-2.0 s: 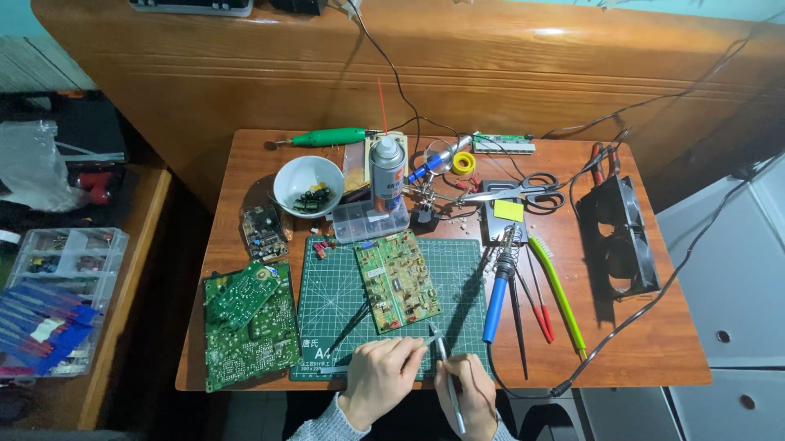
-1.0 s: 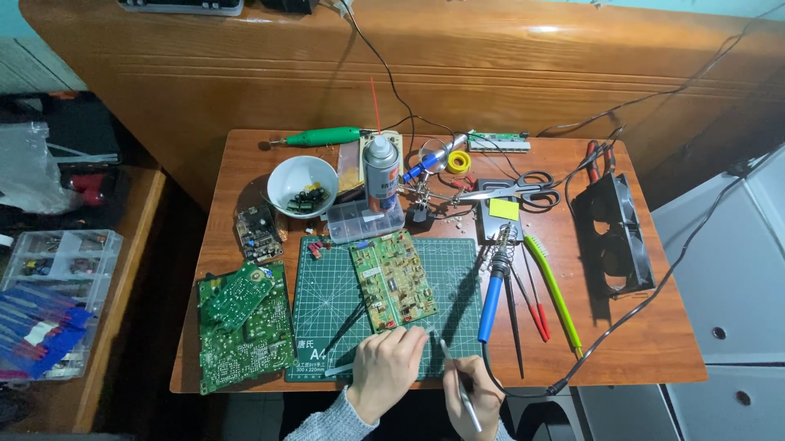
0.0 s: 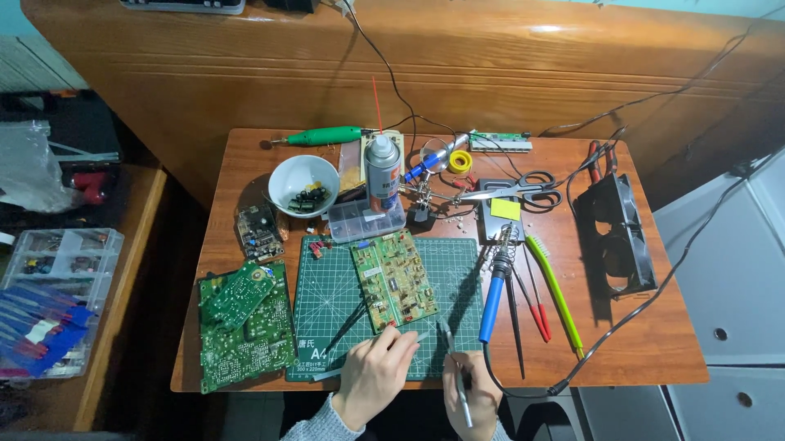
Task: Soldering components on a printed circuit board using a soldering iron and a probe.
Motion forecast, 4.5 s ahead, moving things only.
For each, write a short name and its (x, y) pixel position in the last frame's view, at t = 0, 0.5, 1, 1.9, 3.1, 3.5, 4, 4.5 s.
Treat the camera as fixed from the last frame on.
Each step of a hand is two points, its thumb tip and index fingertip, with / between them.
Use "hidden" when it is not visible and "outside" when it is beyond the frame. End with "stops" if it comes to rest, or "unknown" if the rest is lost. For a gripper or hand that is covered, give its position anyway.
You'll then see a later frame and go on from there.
silver craft knife: (456, 374) (452, 382) (444, 393) (443, 391) (439, 389) (435, 387) (431, 377) (446, 385)
left hand: (417, 346)/(414, 337) (414, 346)/(415, 337) (417, 345)/(410, 347) (415, 345)/(407, 354) (402, 351)/(411, 345) (404, 348)/(411, 344) (410, 348)/(407, 353) (410, 344)/(409, 344)
right hand: (451, 358)/(450, 360) (445, 363)/(448, 376) (432, 371)/(439, 383) (433, 373)/(442, 386) (430, 368)/(434, 380) (427, 365)/(435, 383) (423, 361)/(429, 374) (437, 363)/(443, 375)

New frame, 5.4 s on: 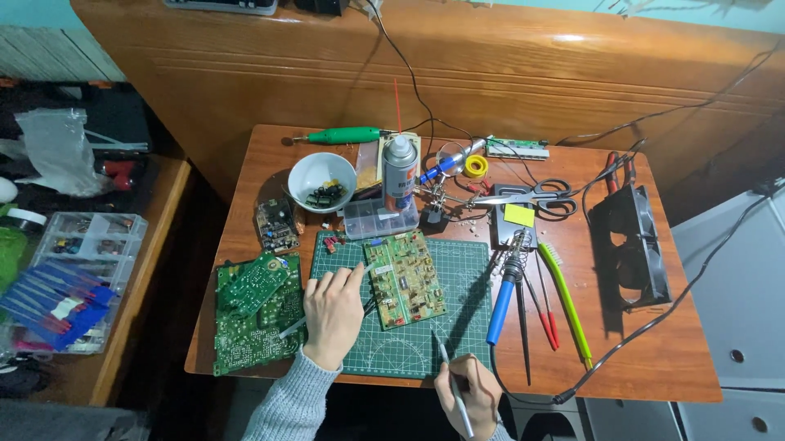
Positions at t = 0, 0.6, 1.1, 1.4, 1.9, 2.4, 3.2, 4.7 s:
black curved tweezers: (367, 307) (367, 307) (363, 309) (362, 313) (395, 312) (421, 306) (408, 299) (434, 294)
left hand: (351, 283)/(360, 263) (367, 317)/(357, 314) (359, 315)/(355, 310) (362, 316)/(358, 315) (388, 323)/(388, 327) (408, 310)/(416, 307) (406, 309)/(400, 305) (400, 303)/(418, 298)

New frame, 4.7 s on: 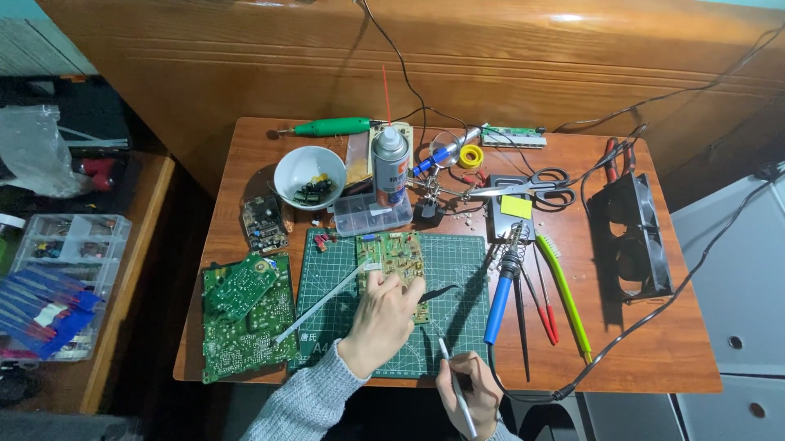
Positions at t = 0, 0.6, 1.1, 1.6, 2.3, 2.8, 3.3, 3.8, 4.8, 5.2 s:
black curved tweezers: (429, 295) (401, 335) stops
left hand: (394, 302)/(413, 296) (397, 342)/(393, 343) (390, 332)/(393, 332) (390, 331)/(393, 336) stops

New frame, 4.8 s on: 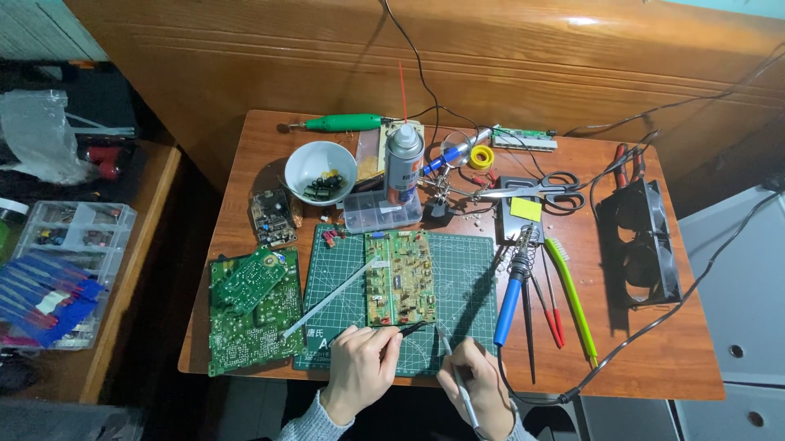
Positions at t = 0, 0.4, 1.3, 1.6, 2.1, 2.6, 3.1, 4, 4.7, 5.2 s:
right hand: (440, 356)/(463, 379) (452, 358)/(465, 378) (446, 358)/(458, 373) (445, 357)/(456, 379) (451, 360)/(463, 374) (450, 362)/(461, 374) (450, 362)/(460, 373) (445, 362)/(458, 373) (444, 362)/(460, 375) (453, 355)/(461, 355)

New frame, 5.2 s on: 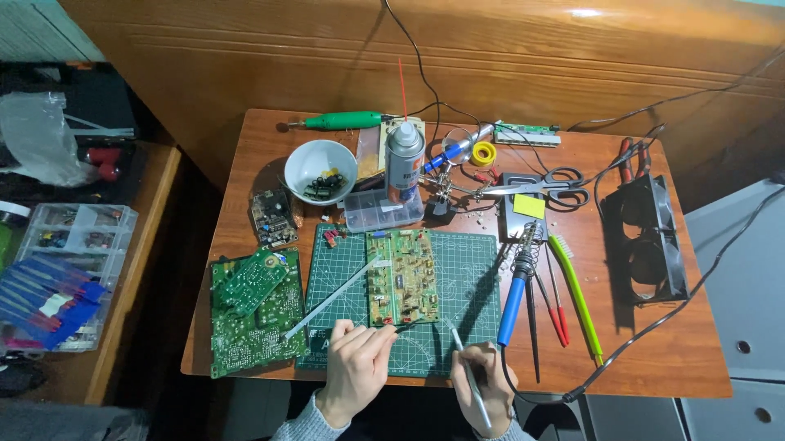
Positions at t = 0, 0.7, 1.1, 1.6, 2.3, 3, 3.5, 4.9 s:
silver craft knife: (469, 371) (481, 320) (478, 312) stops
blue-handled soldering iron: (518, 288) (518, 288) (517, 290) (515, 312) (496, 338) (497, 365) (500, 367) (490, 363)
right hand: (456, 355)/(464, 355) (470, 335)/(476, 316) (473, 325)/(534, 289) (500, 319)/(523, 288) (501, 348)/(486, 311) (484, 349)/(481, 353) (488, 352)/(483, 353) (468, 340)/(474, 348)

